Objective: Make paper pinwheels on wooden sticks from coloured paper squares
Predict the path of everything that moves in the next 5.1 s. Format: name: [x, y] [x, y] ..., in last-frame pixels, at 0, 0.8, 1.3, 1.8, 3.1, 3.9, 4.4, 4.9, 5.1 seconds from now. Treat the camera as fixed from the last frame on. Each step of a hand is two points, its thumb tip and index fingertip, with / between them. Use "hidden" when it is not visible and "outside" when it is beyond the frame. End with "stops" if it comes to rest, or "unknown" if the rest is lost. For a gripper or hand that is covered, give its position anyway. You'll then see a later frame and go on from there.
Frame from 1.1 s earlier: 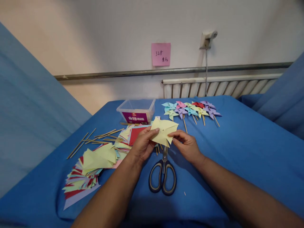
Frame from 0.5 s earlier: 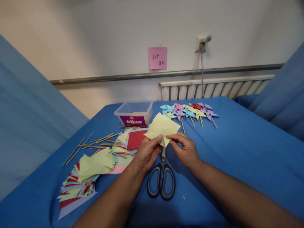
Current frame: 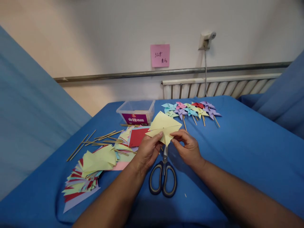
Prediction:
yellow paper pinwheel: [164, 129] [165, 131] [166, 132] [166, 133] [167, 132] [170, 142] [172, 136] stops
left hand: [165, 133]/[165, 125] [166, 132]/[167, 126] [170, 135]/[170, 128] [172, 138]/[171, 129] [174, 138]/[171, 132] [171, 147]/[173, 140] [172, 139]/[172, 135] stops
right hand: [174, 140]/[171, 136] [171, 140]/[171, 141] [172, 140]/[173, 143] [172, 140]/[174, 143] [172, 140]/[175, 144] [171, 140]/[174, 128] [174, 134]/[176, 131] stops

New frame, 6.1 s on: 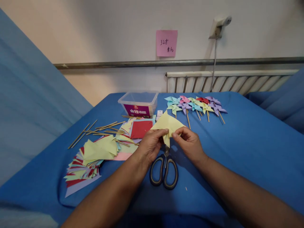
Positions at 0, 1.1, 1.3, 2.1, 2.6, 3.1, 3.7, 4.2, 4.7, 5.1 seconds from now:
yellow paper pinwheel: [167, 127] [170, 129] [172, 133] [176, 129] [171, 128] [168, 127] [168, 127] [171, 129] stops
left hand: [170, 130]/[169, 129] [172, 133]/[170, 136] [173, 137]/[174, 135] [176, 132]/[174, 128] [169, 129]/[168, 125] [166, 129]/[166, 124] [166, 129]/[165, 125] [171, 132]/[169, 133] [173, 133]/[171, 134] [174, 132]/[172, 133]
right hand: [173, 134]/[175, 138] [174, 132]/[176, 131] [177, 130]/[180, 123] [176, 127]/[180, 124] [177, 129]/[182, 120] [173, 140]/[169, 135] [172, 141]/[166, 138] [172, 133]/[177, 137] stops

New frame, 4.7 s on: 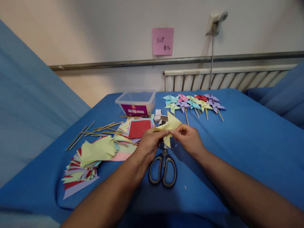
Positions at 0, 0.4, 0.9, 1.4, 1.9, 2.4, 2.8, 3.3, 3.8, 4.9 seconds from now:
yellow paper pinwheel: [170, 127] [169, 127] [170, 136] [173, 129] [172, 129] [162, 126] [164, 127] [166, 128] [168, 129] [169, 129]
left hand: [171, 131]/[168, 133] [172, 131]/[169, 132] [171, 138]/[171, 135] [174, 132]/[170, 130] [175, 132]/[172, 132] [163, 127]/[162, 123] [165, 128]/[164, 126] [168, 129]/[164, 130] [171, 131]/[167, 132] [171, 133]/[169, 133]
right hand: [170, 130]/[176, 136] [170, 129]/[176, 136] [173, 129]/[178, 122] [175, 126]/[181, 124] [173, 127]/[179, 125] [173, 133]/[172, 119] [170, 136]/[168, 134] [172, 130]/[174, 135] [172, 132]/[175, 136] [171, 134]/[174, 132]

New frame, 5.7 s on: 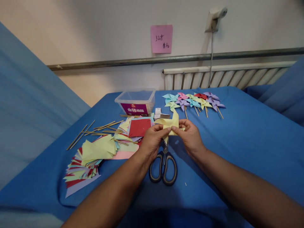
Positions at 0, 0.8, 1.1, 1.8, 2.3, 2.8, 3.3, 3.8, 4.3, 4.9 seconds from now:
yellow paper pinwheel: [170, 126] [152, 118] [153, 118] [153, 119] [153, 118] [153, 118] [155, 118] [158, 120] stops
left hand: [173, 129]/[169, 129] [153, 119]/[151, 118] [153, 120]/[152, 120] [153, 119]/[151, 121] [154, 120]/[153, 119] [154, 119]/[152, 117] [155, 120]/[154, 119] [158, 122]/[157, 120] [159, 122]/[158, 120] [160, 123]/[159, 122]
right hand: [172, 126]/[177, 124] [174, 124]/[175, 124] [164, 123]/[162, 123] [161, 123]/[158, 120] [161, 120]/[159, 120] [161, 120]/[159, 119] [174, 132]/[173, 134] [171, 133]/[171, 134] [174, 132]/[173, 134] [169, 137]/[168, 139]

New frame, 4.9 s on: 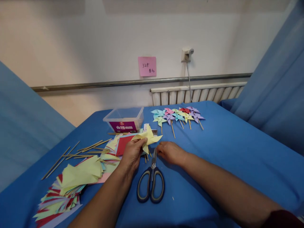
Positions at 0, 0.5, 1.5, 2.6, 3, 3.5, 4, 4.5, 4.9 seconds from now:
small pin fastener: hidden hidden [164, 155] [164, 152] [164, 151] [166, 150] [165, 149] [163, 148] [161, 147]
right hand: [159, 153]/[158, 155] [161, 151]/[158, 152] [164, 152]/[163, 152] [161, 154]/[161, 156] [162, 156]/[162, 157] [166, 153]/[164, 154] [168, 153]/[167, 154] [168, 152]/[169, 154] [169, 151]/[169, 153]

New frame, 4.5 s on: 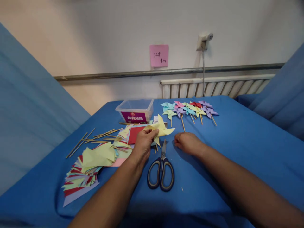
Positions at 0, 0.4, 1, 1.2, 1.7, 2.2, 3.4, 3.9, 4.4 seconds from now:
yellow paper pinwheel: [161, 129] [161, 130] [167, 131] [166, 131] [166, 131] [167, 131] [171, 132] stops
left hand: [161, 131]/[160, 130] [161, 131]/[160, 130] [166, 134]/[165, 135] [168, 135]/[166, 136] [168, 135]/[166, 134] [168, 135]/[166, 136] stops
right hand: [177, 144]/[177, 146] [178, 143]/[178, 145] [171, 137]/[169, 138] [172, 136]/[170, 137] [172, 136]/[170, 137] [172, 136]/[170, 137] [169, 136]/[170, 135] stops

